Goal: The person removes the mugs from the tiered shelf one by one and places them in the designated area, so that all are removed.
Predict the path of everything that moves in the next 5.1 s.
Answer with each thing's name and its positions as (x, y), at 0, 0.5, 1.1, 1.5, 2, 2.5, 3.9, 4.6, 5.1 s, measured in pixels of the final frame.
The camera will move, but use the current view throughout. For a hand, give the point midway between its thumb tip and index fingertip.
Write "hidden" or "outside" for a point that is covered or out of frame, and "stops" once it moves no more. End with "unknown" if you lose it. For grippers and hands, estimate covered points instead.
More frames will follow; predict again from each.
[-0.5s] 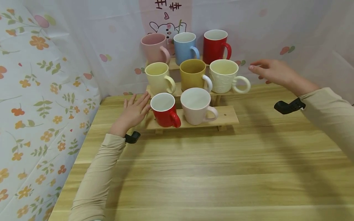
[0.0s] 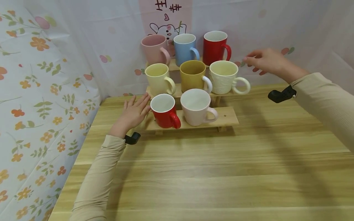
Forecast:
tall red mug: (215, 47) (215, 47) (215, 47) (215, 47) (215, 47) (217, 47) (247, 54) (241, 71) (236, 83)
right hand: (248, 57) (241, 51) (230, 47) (227, 50) (229, 50) (231, 50) (259, 58) (247, 77) unknown

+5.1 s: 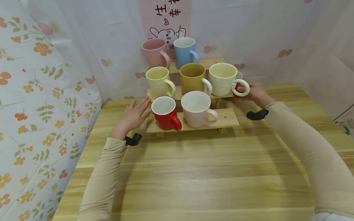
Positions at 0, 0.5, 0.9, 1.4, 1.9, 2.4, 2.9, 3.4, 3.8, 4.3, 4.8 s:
tall red mug: (235, 85) (230, 97) (228, 99) stops

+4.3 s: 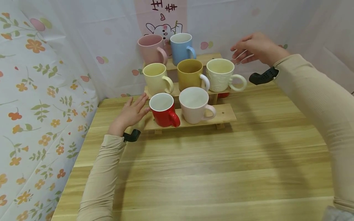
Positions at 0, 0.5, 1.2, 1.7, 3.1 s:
right hand: (233, 47) (222, 44) (202, 46) (194, 52) (195, 52)

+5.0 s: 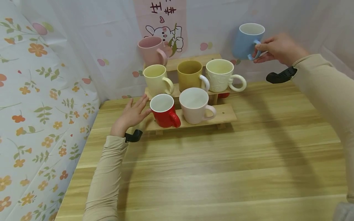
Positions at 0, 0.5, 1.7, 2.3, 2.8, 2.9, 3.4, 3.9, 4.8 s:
light blue mug: (248, 41) (251, 64) (240, 83) (239, 82) (239, 82) (239, 82) (237, 85) stops
right hand: (256, 51) (258, 71) (245, 90) (245, 91) (245, 90) (245, 90) (253, 84) (257, 80) (248, 50)

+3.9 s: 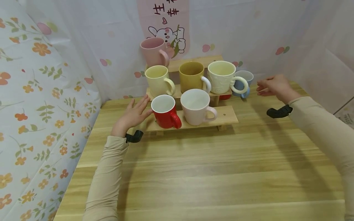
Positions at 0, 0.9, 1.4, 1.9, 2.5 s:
right hand: (259, 81) (251, 51) (228, 44) (206, 45) (184, 47)

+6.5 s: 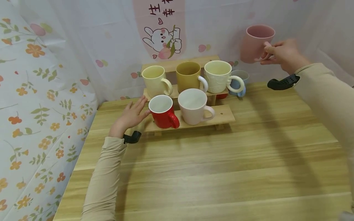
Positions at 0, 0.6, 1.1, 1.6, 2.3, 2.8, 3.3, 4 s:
dusty pink mug: hidden (265, 63) (261, 73) (258, 79) (256, 78) (257, 78) (255, 75) (255, 75)

